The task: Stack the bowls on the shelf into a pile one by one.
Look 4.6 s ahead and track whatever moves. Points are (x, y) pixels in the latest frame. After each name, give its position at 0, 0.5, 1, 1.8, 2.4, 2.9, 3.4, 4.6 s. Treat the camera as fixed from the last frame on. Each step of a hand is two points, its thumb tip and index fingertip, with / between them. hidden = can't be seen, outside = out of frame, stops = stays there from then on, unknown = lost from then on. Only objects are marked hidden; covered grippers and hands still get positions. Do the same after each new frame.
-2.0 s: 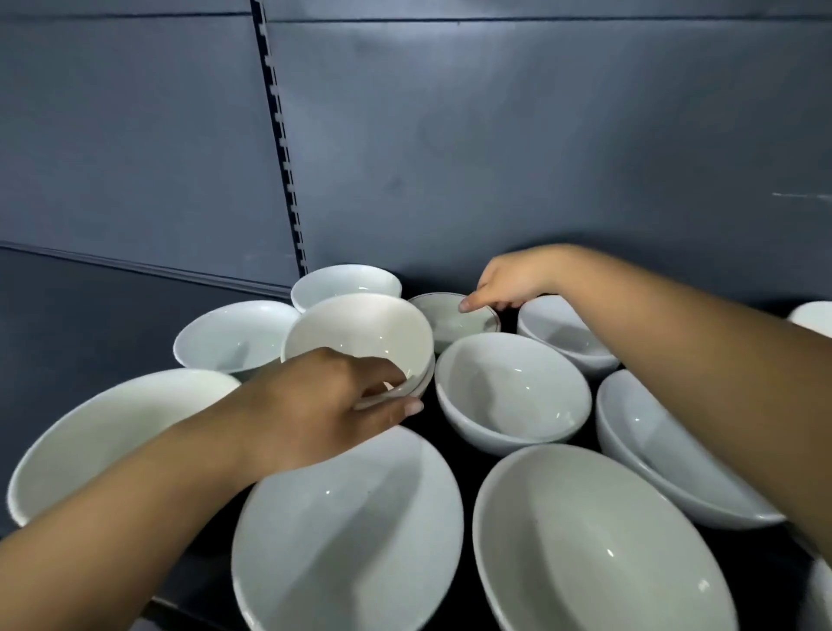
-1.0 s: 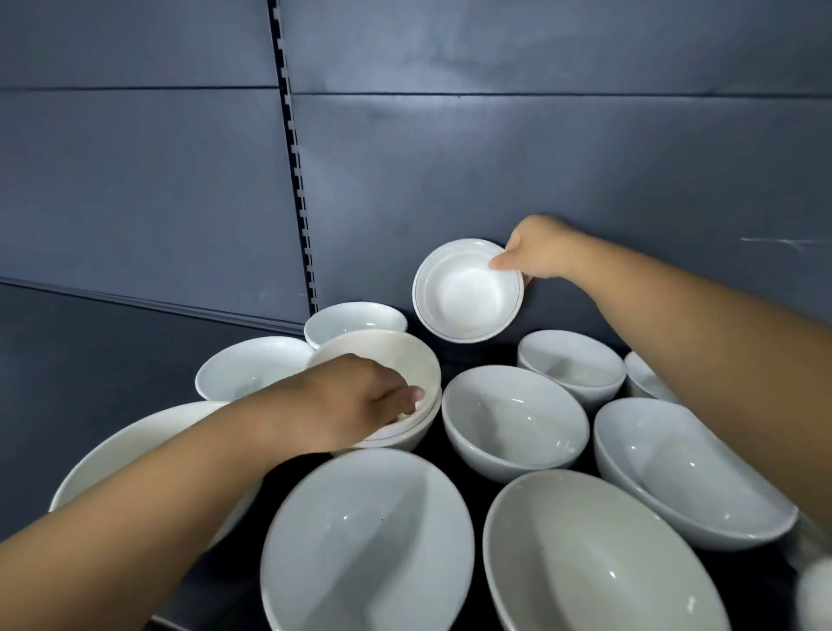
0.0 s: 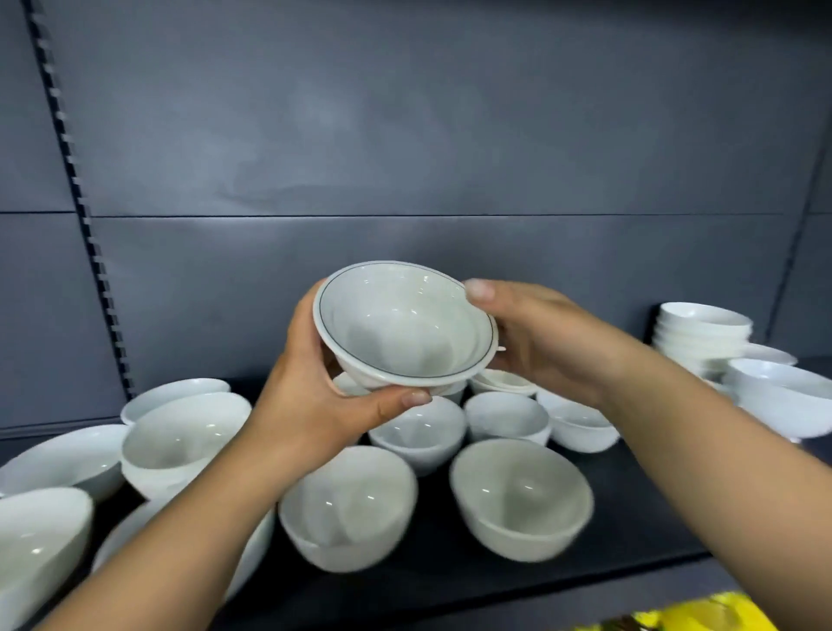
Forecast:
small white bowl with dark rim line: (406, 328) outside (822, 477) (699, 379) (694, 385) (696, 386) (696, 384) (698, 410)
stack of small dark-rimmed bowls: hidden (739, 418) (739, 418) (739, 418) (739, 418) (739, 418) (739, 418) (739, 458)
left hand: (437, 395)/(371, 274) outside outside/(763, 444) (739, 402)/(668, 367) (731, 415)/(661, 372) (727, 417)/(651, 367) (725, 412)/(659, 373) (752, 482)/(652, 406)
right hand: (441, 319)/(421, 312) outside outside/(805, 442) (715, 392)/(705, 363) (725, 399)/(688, 374) (731, 397)/(692, 375) (724, 394)/(696, 369) (751, 429)/(701, 400)

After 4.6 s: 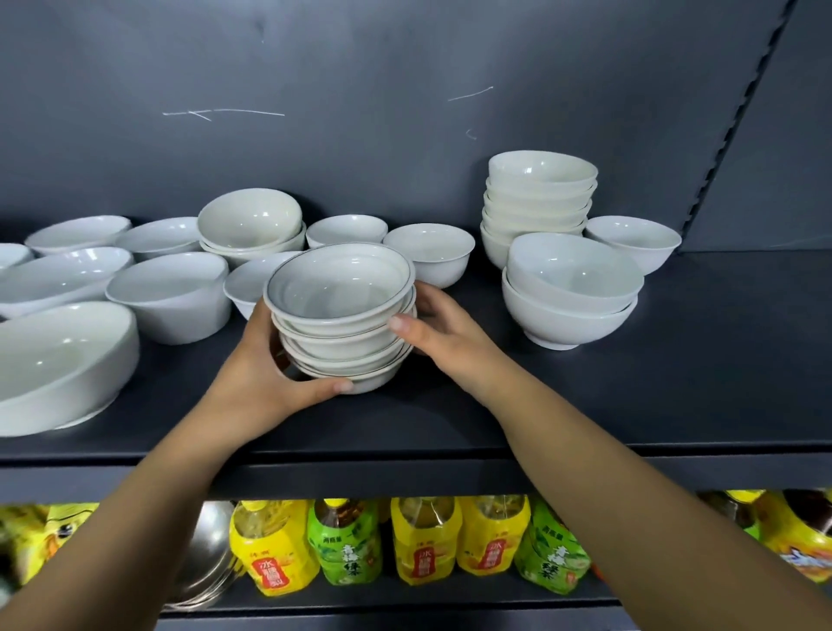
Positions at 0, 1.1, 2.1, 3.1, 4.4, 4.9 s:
small white bowl with dark rim line: (341, 290) (324, 292) (396, 264) (432, 218) (439, 215) (439, 215)
stack of small dark-rimmed bowls: (346, 356) (328, 361) (399, 320) (435, 260) (450, 258) (450, 258)
small white flared bowl: (430, 252) (430, 257) (498, 139) (748, 284) (698, 232) (646, 199)
pair of nested white footed bowls: (571, 289) (571, 289) (571, 289) (571, 289) (587, 285) (581, 284)
left hand: (370, 388)/(312, 281) (345, 396)/(304, 311) (423, 343)/(374, 261) (459, 274)/(400, 232) (629, 333)/(543, 253) (618, 333)/(530, 252)
right hand: (374, 321)/(380, 280) (416, 256)/(449, 256) (496, 161)/(548, 132) (747, 289)/(825, 273) (716, 251)/(723, 225) (638, 216)/(678, 186)

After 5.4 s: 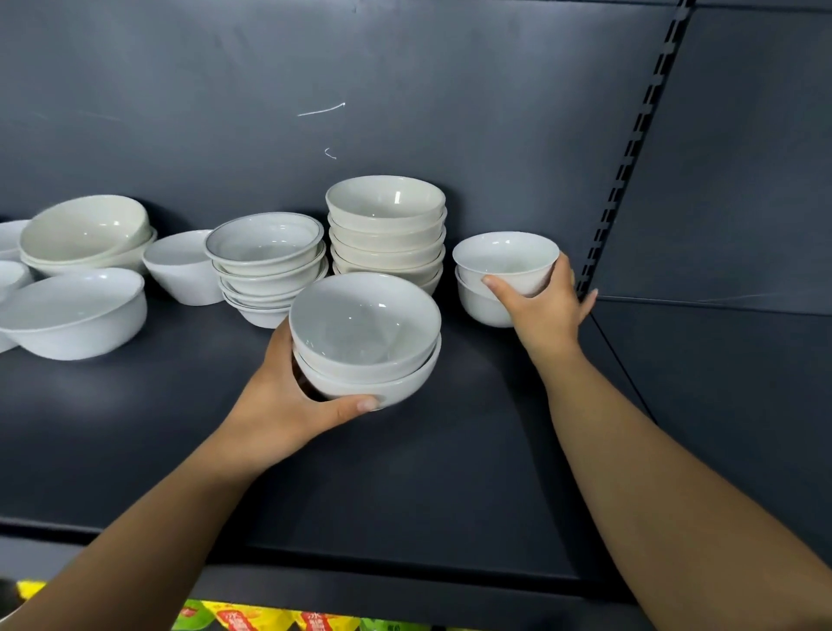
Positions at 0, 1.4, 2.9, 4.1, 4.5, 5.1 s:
pair of nested white footed bowls: (367, 340) (289, 351) (530, 370) (561, 372) stops
white flared bowl: (73, 312) (73, 312) (73, 312) (73, 328) (165, 378) (297, 375)
left hand: (373, 410)/(328, 296) (306, 413)/(255, 305) (361, 358)/(374, 346) outside (117, 403)/(160, 341) (209, 285)/(223, 260)
right hand: (487, 272)/(545, 248) (290, 379)/(330, 296) (467, 350)/(544, 279) (50, 344)/(100, 336) (178, 388)/(188, 386) (288, 396)/(328, 399)

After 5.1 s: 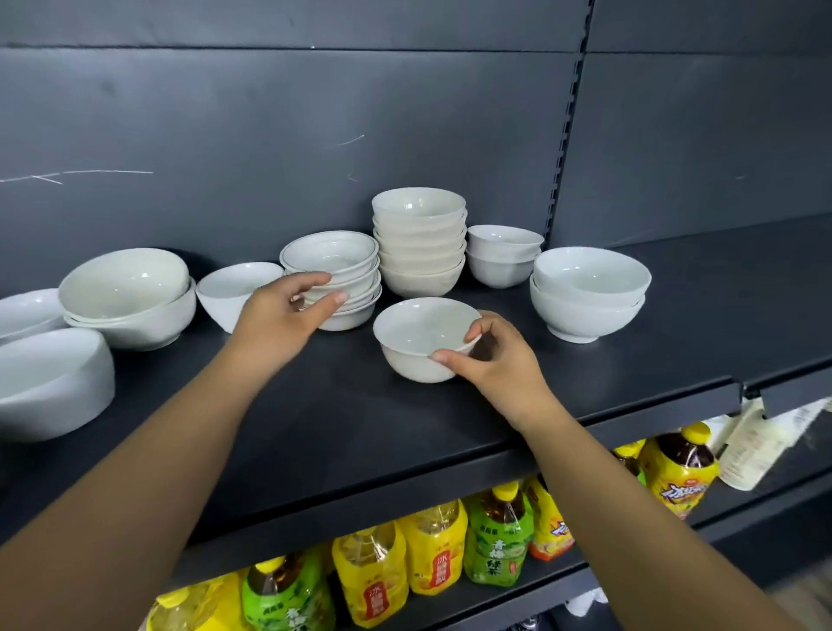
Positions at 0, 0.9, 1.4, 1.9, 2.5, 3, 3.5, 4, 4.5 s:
small white flared bowl: (504, 242) (504, 242) (504, 242) (516, 238) (529, 194) (517, 229) (512, 234) (511, 249) (511, 249)
white flared bowl: (426, 338) (420, 339) (540, 172) (592, 198) (598, 179) (563, 193) (551, 199) (526, 204) (512, 224)
left hand: (342, 286)/(334, 268) (398, 318)/(385, 318) (522, 161)/(506, 160) (526, 250)/(517, 242) (533, 192)/(534, 191) (523, 249)/(525, 261) (524, 246)/(521, 264) (521, 249)/(515, 246) (504, 245)/(504, 233)
right hand: (431, 353)/(466, 342) (451, 324)/(445, 314) (563, 159)/(565, 146) (602, 196)/(621, 196) (618, 171)/(635, 175) (577, 189)/(594, 191) (567, 197)/(583, 200) (539, 207)/(555, 203) (525, 238)/(540, 226)

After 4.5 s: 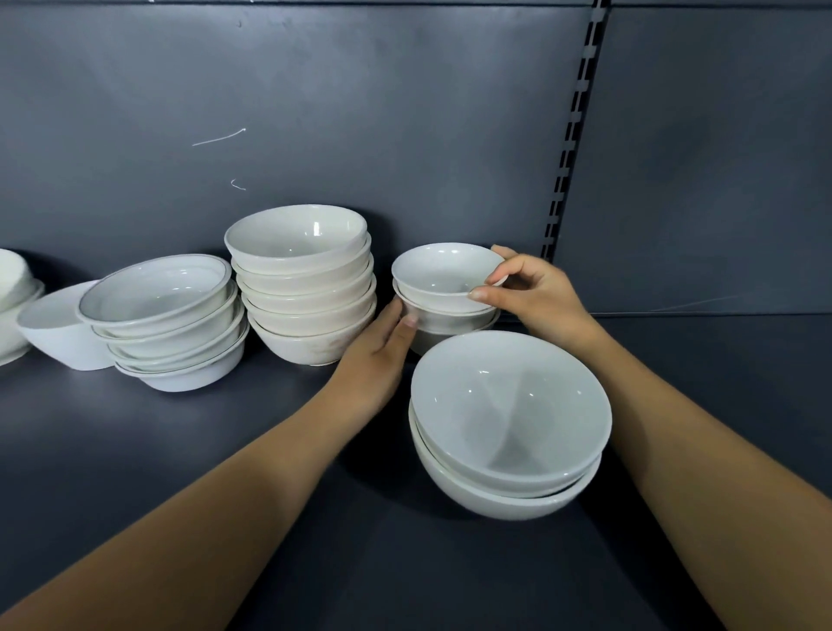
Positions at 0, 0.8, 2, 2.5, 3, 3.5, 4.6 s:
left hand: (417, 309)/(434, 289) (381, 302)/(406, 296) outside outside outside outside outside
right hand: (468, 299)/(488, 286) (491, 259)/(492, 235) outside outside outside outside outside

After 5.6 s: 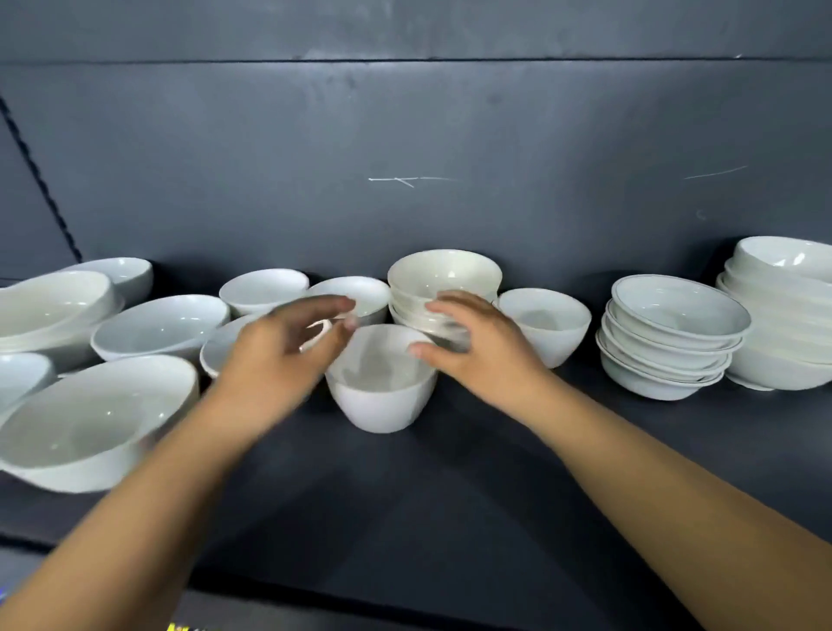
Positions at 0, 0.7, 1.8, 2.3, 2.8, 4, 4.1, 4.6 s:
deep matte white bowl: (381, 377) (421, 408) (393, 424) (395, 426) (386, 461) (543, 375) (543, 371) (549, 354)
deep matte white bowl: (545, 324) (545, 324) (547, 386) (518, 343) (393, 379) (550, 322) (550, 319) (553, 304)
left hand: (367, 314)/(363, 299) (431, 442)/(392, 361) (395, 451)/(378, 364) (405, 469)/(379, 372) (403, 469)/(381, 371) (575, 376)/(522, 327) (564, 371)/(519, 325) (539, 349)/(520, 349)
right hand: (406, 342)/(420, 295) (447, 421)/(458, 407) (531, 412)/(569, 346) (502, 402)/(555, 310) (378, 443)/(417, 328) (573, 354)/(569, 380) (570, 350)/(565, 375) (579, 335)/(578, 362)

